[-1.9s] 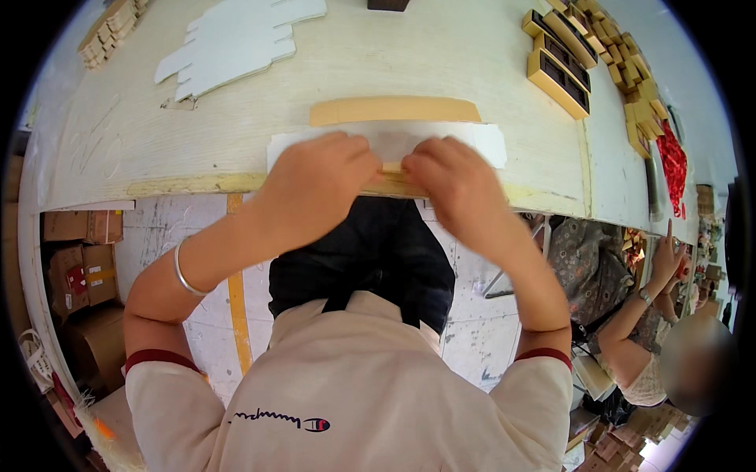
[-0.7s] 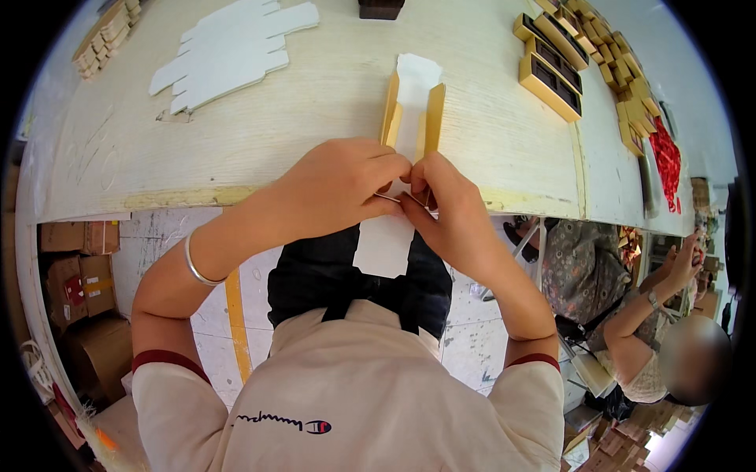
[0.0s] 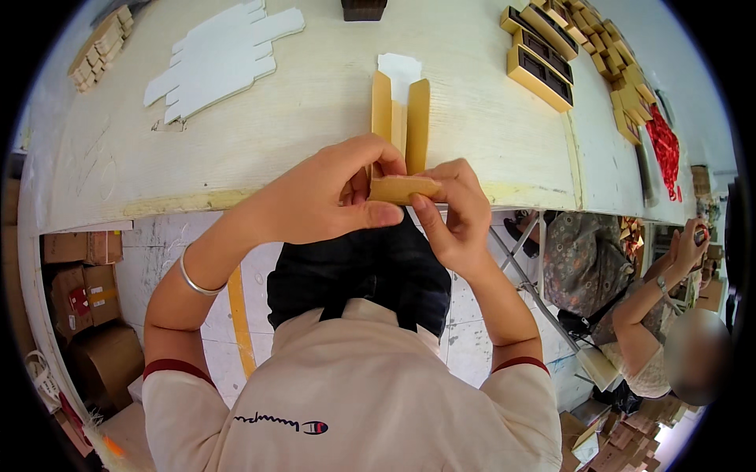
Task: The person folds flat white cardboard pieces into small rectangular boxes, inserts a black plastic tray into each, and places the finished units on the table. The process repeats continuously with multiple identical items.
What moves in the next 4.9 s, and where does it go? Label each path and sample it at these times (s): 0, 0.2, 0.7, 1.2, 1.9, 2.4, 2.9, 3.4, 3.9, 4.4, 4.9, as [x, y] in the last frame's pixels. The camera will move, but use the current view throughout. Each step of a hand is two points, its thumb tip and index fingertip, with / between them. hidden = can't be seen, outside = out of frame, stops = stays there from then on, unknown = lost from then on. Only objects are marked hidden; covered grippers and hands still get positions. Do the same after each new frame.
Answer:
gold and white cardboard box: [399, 144] [399, 138] [401, 139] [371, 140] [368, 140] [367, 137] [371, 136] [379, 140] [384, 144] [385, 144] [335, 125]
left hand: [381, 204]/[391, 173] [388, 188]/[389, 152] [378, 200]/[374, 187] [353, 211]/[369, 176] [378, 201]/[379, 188] [369, 194]/[375, 178] [375, 200]/[366, 190] [379, 197]/[369, 192] [387, 207]/[375, 200] [389, 214]/[370, 202] [326, 178]/[325, 124]
right hand: [412, 199]/[411, 189] [405, 197]/[414, 170] [410, 207]/[405, 183] [400, 213]/[391, 190] [407, 208]/[395, 179] [398, 197]/[400, 175] [395, 202]/[382, 183] [383, 98]/[375, 82] [375, 100]/[383, 96] [391, 111]/[388, 99] outside

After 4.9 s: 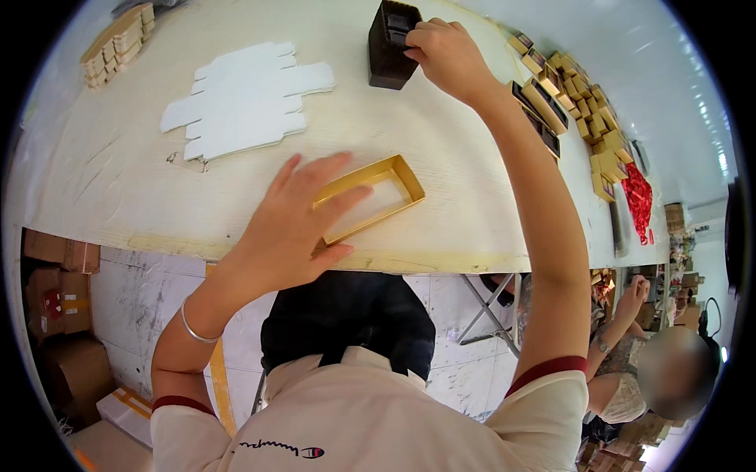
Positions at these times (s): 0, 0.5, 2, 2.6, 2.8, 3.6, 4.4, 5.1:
gold and white cardboard box: [366, 198] [371, 201] [395, 222] [525, 193] [528, 187] [533, 191] stops
black plastic tray: [399, 24] [491, 73] [398, 212] [532, 184] [537, 182] [542, 186] stops
gold and white cardboard box: [246, 100] [246, 100] [246, 100] [246, 100] [246, 100] [238, 86] [375, 218] [364, 233]
left hand: [347, 242]/[354, 194] [337, 232]/[349, 162] [369, 239]/[408, 188] outside unknown
right hand: [408, 50]/[415, 50] [565, 89]/[545, 100] [412, 264]/[409, 217] [542, 219]/[544, 193] [533, 203]/[540, 177] [484, 206]/[489, 184] [403, 280]/[401, 260] [391, 305]/[386, 241]

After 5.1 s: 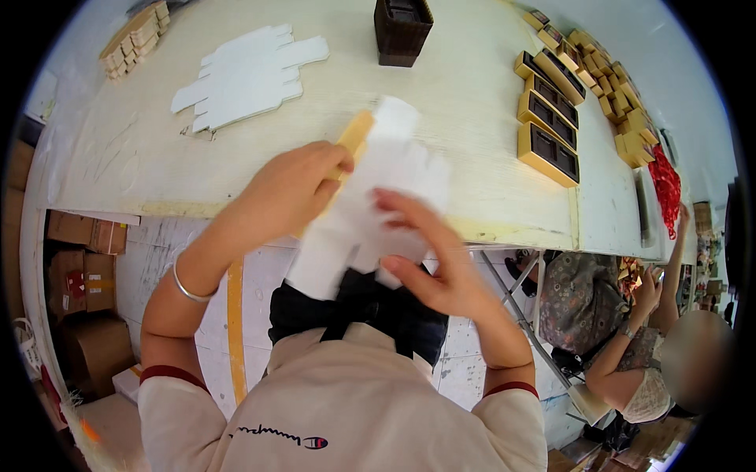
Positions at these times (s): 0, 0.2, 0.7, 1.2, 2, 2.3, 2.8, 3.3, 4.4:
gold and white cardboard box: [366, 198] [368, 201] [370, 196] [378, 192] [396, 184] [394, 183] [398, 173] [399, 170] [403, 165]
left hand: [339, 184]/[344, 170] [343, 169]/[358, 163] [360, 172]/[366, 176] [353, 221]/[343, 205] [339, 244]/[369, 210] [355, 252]/[367, 225] [390, 239]/[390, 218] [398, 239]/[390, 215] [398, 214]/[398, 193]
right hand: [385, 267]/[378, 198] [426, 265]/[418, 231] [390, 246]/[385, 225] [402, 209]/[405, 198] [405, 245]/[411, 215] [410, 251]/[408, 223] [406, 237]/[410, 226] [424, 250]/[406, 214] [408, 224]/[407, 201]

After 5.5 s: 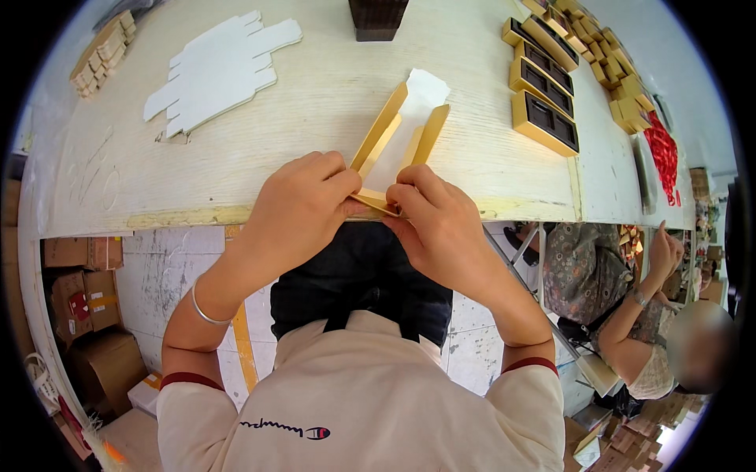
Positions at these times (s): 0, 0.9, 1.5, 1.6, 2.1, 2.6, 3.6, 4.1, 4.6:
gold and white cardboard box: [397, 153] [369, 166] [374, 132] [377, 128] [377, 142] [380, 143] [379, 158] [396, 170] [422, 193]
left hand: [354, 205]/[347, 192] [347, 194]/[351, 184] [373, 196]/[367, 183] [383, 187]/[375, 180] [372, 209]/[372, 191] [377, 185]/[370, 168] [361, 113]/[370, 95] [342, 215]/[370, 137] [372, 219]/[385, 155]
right hand: [392, 224]/[395, 207] [433, 196]/[413, 168] [400, 186]/[407, 179] [401, 189]/[403, 175] [403, 221]/[395, 204] [390, 203]/[391, 178] [386, 221]/[399, 194] [413, 209]/[418, 152] [391, 172]/[383, 134]

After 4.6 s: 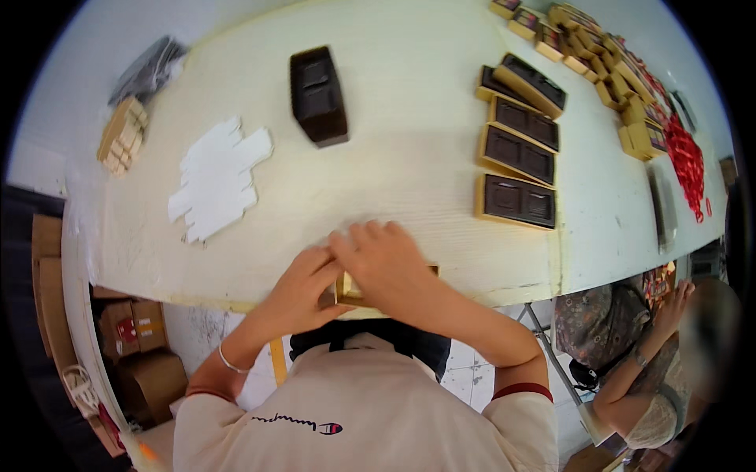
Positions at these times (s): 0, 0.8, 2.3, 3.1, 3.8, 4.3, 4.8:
gold and white cardboard box: [384, 287] [416, 252] [344, 254] [331, 249] [324, 244] [327, 248] [511, 162]
black plastic tray: [314, 83] [314, 83] [345, 244] [330, 244] [321, 239] [324, 244] [520, 156]
left hand: [346, 306]/[351, 257] [375, 284]/[375, 223] [327, 275]/[327, 214] [349, 284]/[358, 224] [346, 283]/[352, 224] [341, 269]/[356, 221] [235, 229]/[222, 190]
right hand: [357, 270]/[343, 244] [465, 241]/[478, 205] [392, 273]/[384, 237] [378, 278]/[354, 253] [370, 270]/[351, 248] [350, 284]/[345, 243] [522, 218]/[532, 172]

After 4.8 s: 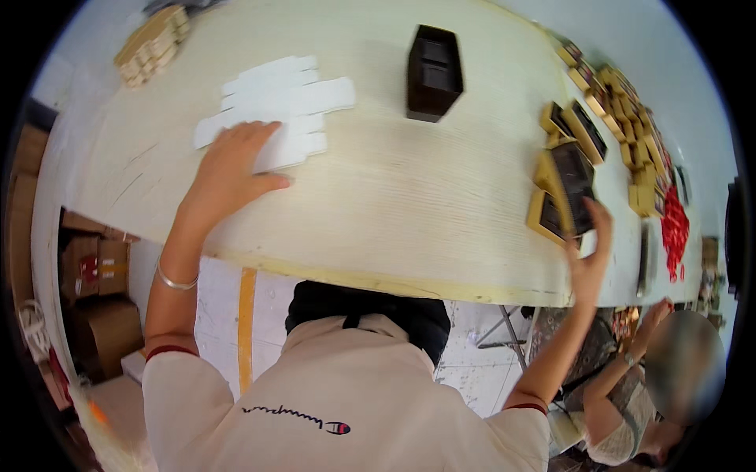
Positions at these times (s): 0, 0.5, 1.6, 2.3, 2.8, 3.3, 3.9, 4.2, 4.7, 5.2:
gold and white cardboard box: [565, 189] [581, 181] stops
black plastic tray: [574, 186] [588, 178] stops
gold and white cardboard box: [272, 113] [263, 92] [417, 218] [419, 209] [408, 237] [407, 258] [410, 257] [418, 251] [433, 238] [429, 225]
left hand: [281, 173]/[279, 125] [234, 141]/[237, 127] [385, 266]/[398, 248] [396, 241]/[390, 231] [385, 245]/[392, 219] [398, 233]/[408, 234] [393, 272]/[398, 250] [386, 270]/[384, 248] [393, 284]/[409, 246] [410, 276]/[411, 255]
right hand: [560, 236]/[577, 202] [555, 226]/[573, 203] [428, 282]/[427, 260] [430, 263]/[428, 242] [408, 264]/[408, 215] [418, 301]/[421, 285] [412, 290]/[410, 277] [447, 269]/[445, 259] [425, 292]/[427, 271] [422, 272]/[428, 266]

